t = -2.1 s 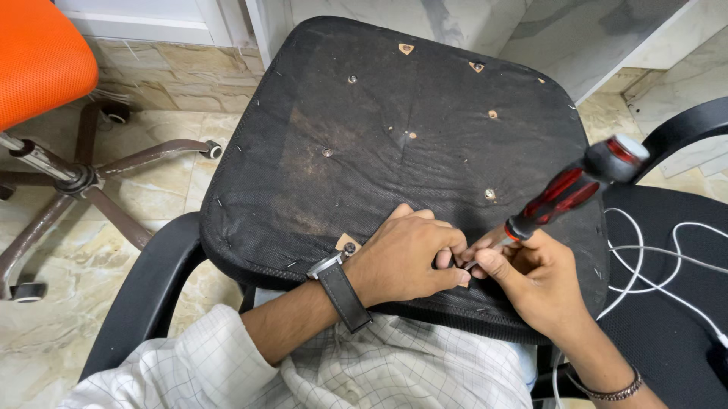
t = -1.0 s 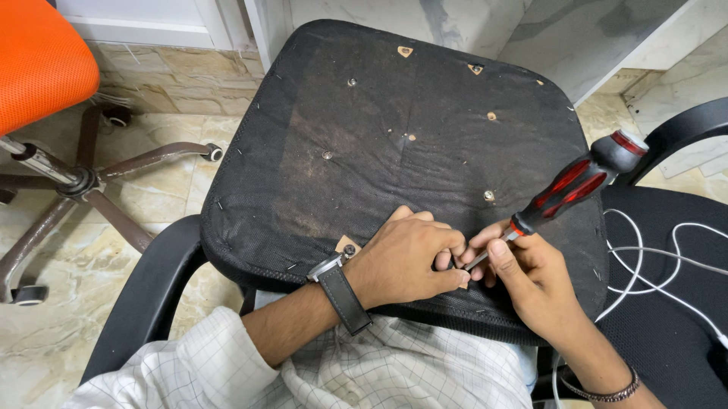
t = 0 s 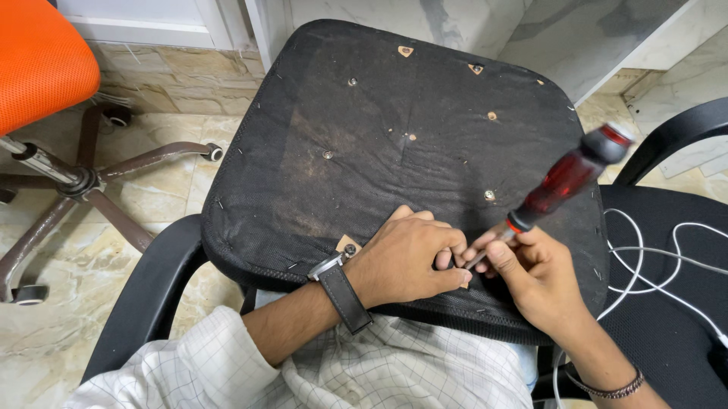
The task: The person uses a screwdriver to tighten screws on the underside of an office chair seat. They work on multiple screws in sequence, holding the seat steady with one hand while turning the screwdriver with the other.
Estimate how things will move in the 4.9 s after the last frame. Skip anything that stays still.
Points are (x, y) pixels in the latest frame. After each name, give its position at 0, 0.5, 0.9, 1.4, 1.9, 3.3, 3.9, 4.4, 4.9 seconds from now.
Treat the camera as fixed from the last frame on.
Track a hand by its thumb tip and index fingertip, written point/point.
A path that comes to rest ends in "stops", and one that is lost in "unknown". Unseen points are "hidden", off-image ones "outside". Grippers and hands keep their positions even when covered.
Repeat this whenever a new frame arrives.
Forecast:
red and black screwdriver: (553, 193) (555, 190) (561, 195) (568, 202) (544, 188) (543, 185) (539, 187) (551, 193) (554, 192)

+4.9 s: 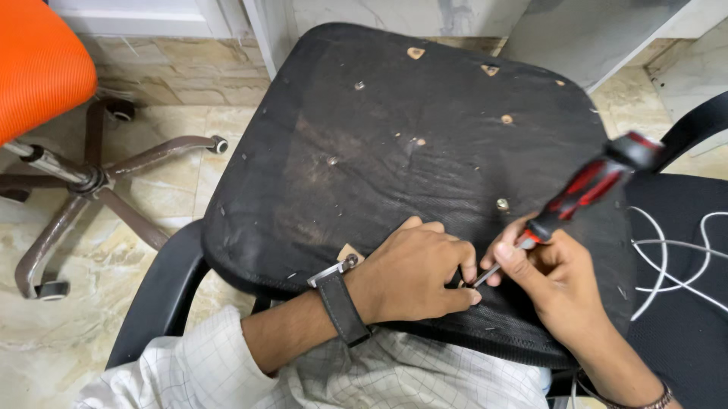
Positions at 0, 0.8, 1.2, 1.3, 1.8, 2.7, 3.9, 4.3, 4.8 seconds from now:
red and black screwdriver: (571, 201) (574, 206) (567, 203) (558, 208) (552, 208) (539, 207) (546, 200) (541, 194) (555, 205)
left hand: (475, 302)/(463, 284) (469, 296)/(448, 286) (467, 299)/(448, 288) (467, 302)/(450, 287) (463, 297)/(450, 286) (461, 303)/(453, 288) (465, 301)/(446, 287) (468, 298)/(447, 287) (464, 300)/(455, 284)
right hand: (504, 248)/(500, 248) (503, 241)/(495, 243) (505, 235)/(495, 240) (497, 241)/(487, 243) (492, 243)/(478, 245) (484, 243)/(471, 246) (491, 260)/(474, 252) (498, 256)/(472, 249) (497, 263)/(468, 249)

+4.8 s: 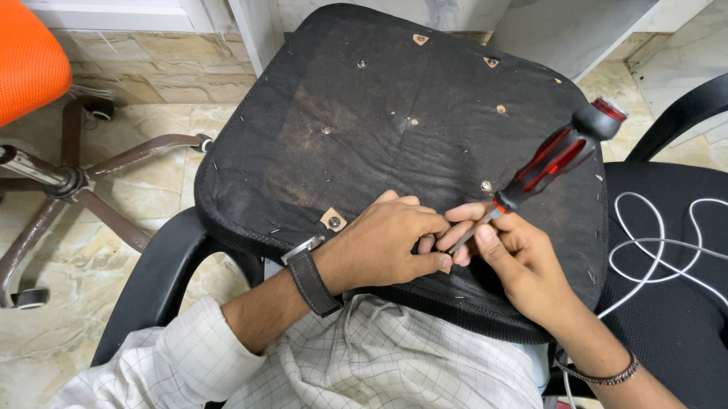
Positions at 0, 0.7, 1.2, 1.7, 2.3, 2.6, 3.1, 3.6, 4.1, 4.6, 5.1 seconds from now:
red and black screwdriver: (537, 173) (539, 189) (538, 178) (485, 176) (511, 163) (512, 163) (503, 166) (517, 166) (544, 179) (542, 179) (531, 168)
left hand: (447, 268)/(439, 253) (446, 269)/(440, 252) (447, 267)/(430, 253) (440, 262)/(421, 252) (447, 267)/(428, 251) (446, 264)/(430, 249) (446, 267)/(430, 252) (445, 261)/(429, 249) (444, 255)/(434, 247) (447, 253)/(426, 249) (447, 263)/(437, 252)
right hand: (479, 231)/(452, 218) (464, 238)/(454, 238) (466, 233)/(447, 234) (451, 238)/(438, 228) (461, 228)/(445, 220) (461, 229)/(446, 222) (456, 233)/(448, 227) (467, 230)/(456, 220) (475, 224)/(464, 227) (477, 222)/(459, 225) (485, 215)/(462, 221)

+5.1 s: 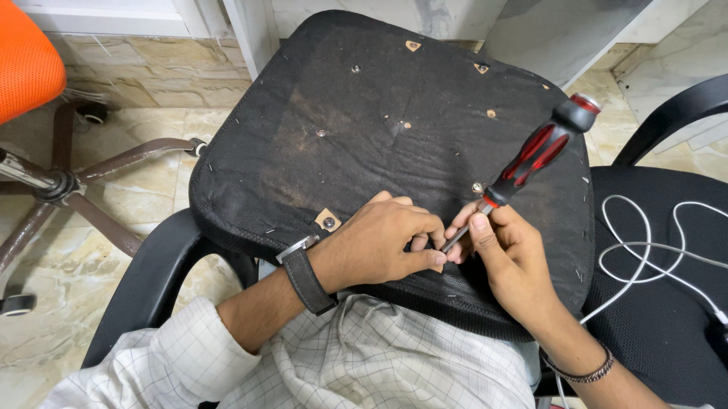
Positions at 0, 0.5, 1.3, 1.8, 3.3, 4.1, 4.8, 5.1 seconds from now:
red and black screwdriver: (522, 170) (525, 170) (526, 171) (526, 171) (525, 184) (508, 178) (517, 184) (518, 172)
right hand: (478, 217)/(456, 223) (477, 216)/(455, 220) (477, 218)/(456, 219) (478, 216)/(457, 218) (463, 229)/(459, 224) (469, 226)/(450, 224) (464, 223)/(461, 225) (468, 222)/(445, 210)

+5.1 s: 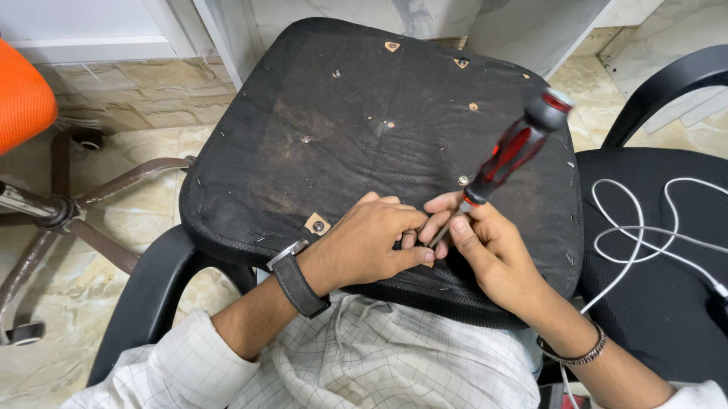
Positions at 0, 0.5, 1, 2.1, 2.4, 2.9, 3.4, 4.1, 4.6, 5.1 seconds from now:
red and black screwdriver: (500, 167) (499, 168) (498, 173) (486, 175) (483, 165) (477, 162) (484, 169) (507, 170) (482, 162) (465, 155)
right hand: (455, 219)/(432, 209) (448, 222)/(437, 216) (443, 226)/(441, 223) (440, 227)/(437, 221) (451, 221)/(432, 217) (449, 223)/(431, 217) (446, 225)/(433, 220) (455, 216)/(434, 224) (457, 212)/(428, 220) (452, 213)/(427, 218)

